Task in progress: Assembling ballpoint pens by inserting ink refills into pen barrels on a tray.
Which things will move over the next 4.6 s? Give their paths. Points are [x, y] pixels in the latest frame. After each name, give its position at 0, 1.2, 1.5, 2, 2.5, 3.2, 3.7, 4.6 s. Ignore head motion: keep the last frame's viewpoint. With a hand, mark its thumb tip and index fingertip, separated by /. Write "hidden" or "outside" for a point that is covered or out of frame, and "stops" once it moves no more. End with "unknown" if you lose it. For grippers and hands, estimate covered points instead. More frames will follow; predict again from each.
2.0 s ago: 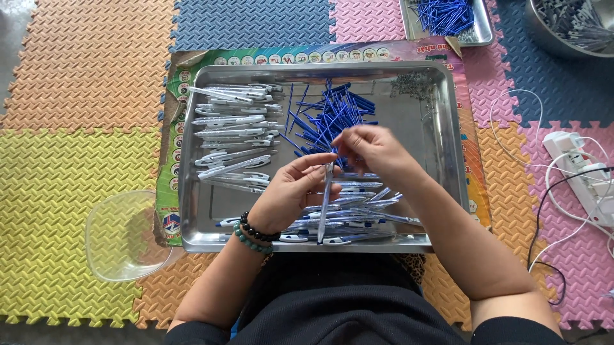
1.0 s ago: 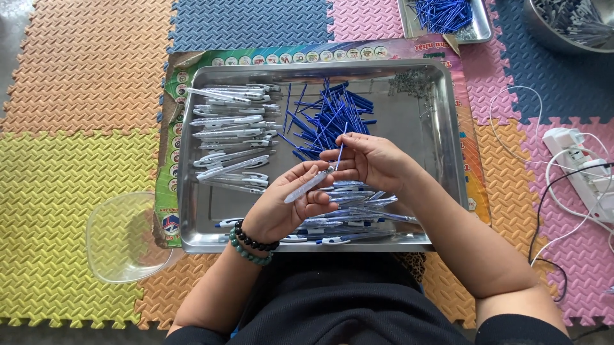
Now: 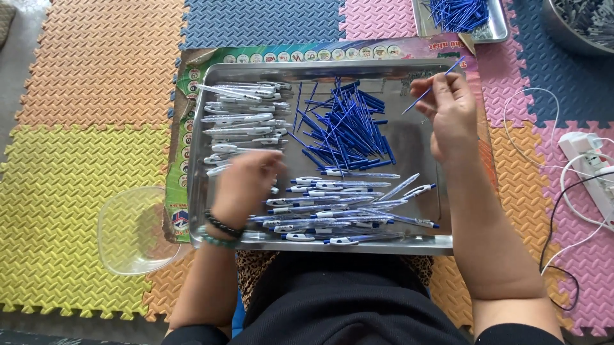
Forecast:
white and clear click pen: [360, 174] [349, 164] [326, 166] [327, 170] [326, 172] [326, 174] [328, 186] [315, 193]
thin blue ink refill: [432, 86] [383, 120] [367, 143] [364, 151] [363, 162] [351, 185] hidden hidden
left hand: [277, 169]/[281, 156] [330, 160]/[331, 148] [302, 141]/[311, 130] [311, 152]/[315, 128] [315, 155]/[319, 130] [315, 154]/[317, 133] [320, 158]/[326, 144] [315, 156]/[325, 150]
right hand: [442, 74]/[433, 80] [357, 133]/[359, 128] [340, 154]/[345, 147] [331, 160]/[337, 153] [329, 169]/[340, 162] [328, 170]/[330, 176] [343, 144]/[357, 110] [349, 129]/[340, 132]

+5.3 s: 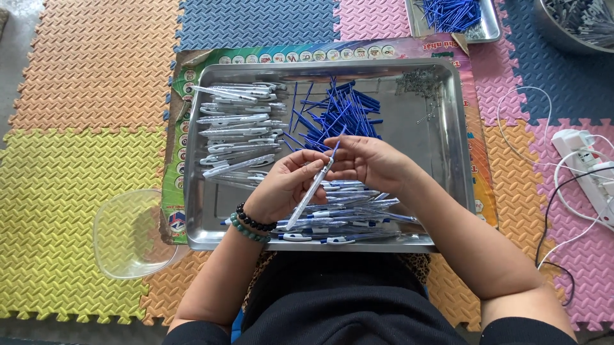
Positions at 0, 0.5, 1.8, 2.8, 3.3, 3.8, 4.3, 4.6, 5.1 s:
white and clear click pen: [309, 196] [259, 144] [238, 160] stops
white and clear click pen: hidden [341, 181] [328, 161] [329, 175] [329, 175] [328, 175] [328, 183] [326, 192] [327, 205]
thin blue ink refill: [338, 146] [427, 86] [401, 101] [356, 145] [360, 145] [353, 154] [358, 135] [350, 140] [406, 99]
blue ink refill with plunger: hidden hidden hidden hidden hidden hidden hidden [330, 180] [368, 125]
left hand: [315, 162]/[324, 157] [228, 130]/[223, 120] [321, 153]/[318, 140] [310, 151]/[315, 130] [310, 150]/[315, 130] [312, 152]/[316, 132] [320, 155]/[324, 138] [326, 163]/[328, 153] [334, 174]/[340, 156]
right hand: [343, 135]/[330, 141] [413, 88]/[415, 89] [385, 107]/[387, 106] [329, 163]/[334, 152] [328, 163]/[337, 153] [327, 165]/[331, 159] [351, 154]/[349, 121] [337, 147]/[336, 152] [377, 104]/[370, 109]

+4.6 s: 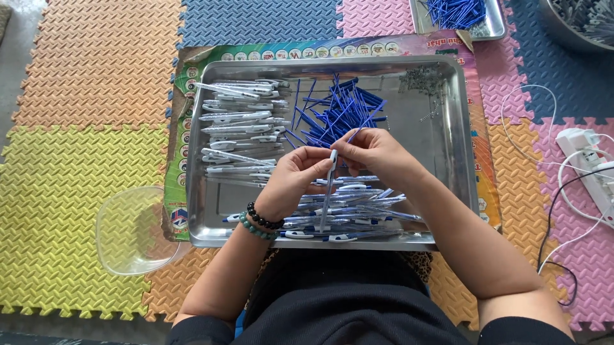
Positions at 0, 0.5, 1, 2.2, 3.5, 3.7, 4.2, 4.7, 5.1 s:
white and clear click pen: [328, 190] [329, 203] [322, 192] [307, 163] hidden hidden hidden hidden hidden
white and clear click pen: [353, 178] [353, 178] [353, 178] [353, 178] [353, 178] [351, 177] [347, 167] [334, 170] [332, 173]
thin blue ink refill: [352, 137] [408, 96] hidden [356, 126] [447, 75] [436, 79] [419, 88] [381, 125] [369, 138]
blue ink refill with plunger: [332, 177] [370, 123] hidden hidden hidden hidden hidden hidden hidden
left hand: [328, 160]/[330, 150] [336, 171]/[342, 153] [320, 156]/[328, 152] [301, 147]/[315, 152] [284, 171]/[287, 164] [315, 182]/[318, 173] [332, 173]/[332, 163] [318, 142]/[327, 127] [317, 144]/[327, 129]
right hand: [339, 144]/[337, 150] [379, 101]/[372, 106] [340, 140]/[331, 151] [371, 109]/[357, 115] [432, 76]/[424, 83] [420, 81]/[415, 88] [399, 97]/[396, 100] [350, 142]/[352, 135] [336, 156]/[340, 149]

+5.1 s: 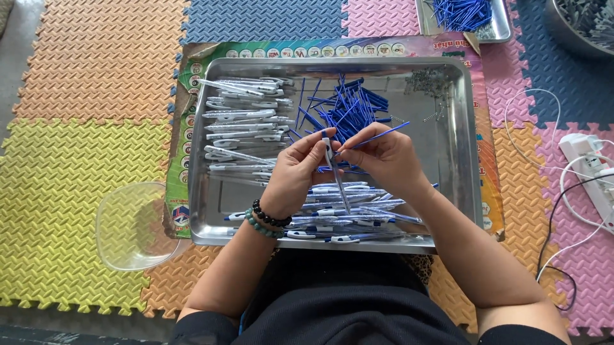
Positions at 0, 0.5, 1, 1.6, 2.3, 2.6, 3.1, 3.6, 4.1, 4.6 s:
white and clear click pen: [337, 172] [336, 173] [335, 171] [338, 181] [339, 201] [339, 199] [330, 178] [312, 179] [303, 192] [248, 135]
thin blue ink refill: [374, 138] [371, 147] [367, 156] hidden hidden hidden hidden [341, 150] [360, 136] [459, 89]
blue ink refill with plunger: hidden hidden hidden [337, 173] [359, 141] [363, 133] hidden hidden hidden hidden
left hand: [321, 143]/[331, 128] [321, 145]/[330, 130] [321, 145]/[328, 130] [328, 150]/[332, 138] [344, 170]/[349, 161] [341, 164]/[346, 148] [326, 151]/[334, 151] [324, 152]/[331, 151] [298, 146]/[305, 141] [217, 131]/[206, 128]
right hand: [340, 155]/[344, 148] [339, 164]/[342, 156] [335, 164]/[339, 157] [348, 143]/[367, 104] [369, 119]/[361, 120] [374, 112]/[368, 112] [346, 141]/[330, 143] [350, 142]/[339, 134] [367, 128]/[362, 113] [446, 89]/[444, 83]

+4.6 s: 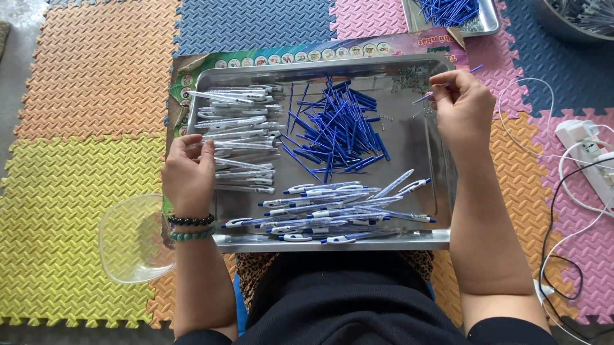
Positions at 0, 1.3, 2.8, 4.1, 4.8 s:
white and clear click pen: [322, 187] [327, 160] [322, 175] [325, 190] [321, 200]
thin blue ink refill: [447, 84] [375, 117] [355, 156] [359, 128] [354, 135]
left hand: [211, 141]/[200, 139] [316, 155]/[313, 145] [311, 156]/[316, 137] [324, 166]/[331, 158] [322, 166]/[329, 154]
right hand: [434, 85]/[431, 79] [354, 139]/[355, 131] [325, 166]/[328, 160] [336, 147]/[335, 147] [342, 138]/[342, 137]

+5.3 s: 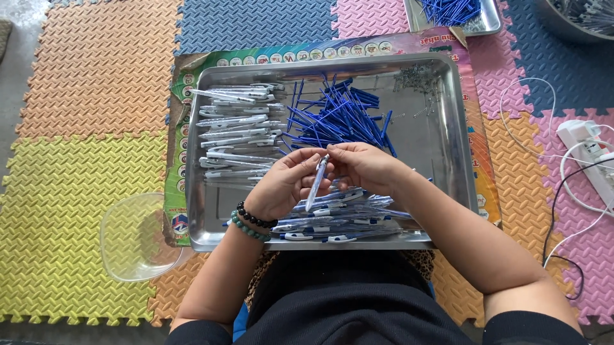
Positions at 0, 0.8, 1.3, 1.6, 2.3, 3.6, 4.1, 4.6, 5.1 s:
white and clear click pen: [317, 184] [300, 186] [304, 184] [309, 186] [311, 187] [228, 118] hidden hidden hidden
thin blue ink refill: [348, 136] [338, 141] [402, 83] [441, 69] hidden [414, 57] [399, 81] [400, 92] [400, 130]
left hand: [312, 157]/[321, 151] [307, 156]/[317, 150] [308, 156]/[319, 151] [309, 156]/[318, 150] [308, 156]/[317, 150] [197, 115]/[191, 101] [210, 98]/[202, 79] [243, 113]/[223, 90] [345, 182]/[353, 183]
right hand: [332, 146]/[325, 158] [356, 118]/[341, 122] [394, 87]/[387, 96] [428, 80]/[426, 82] [389, 125]/[395, 128] [408, 61]/[400, 67] [393, 88]/[381, 105] [393, 101]/[377, 117] [388, 147]/[392, 143]

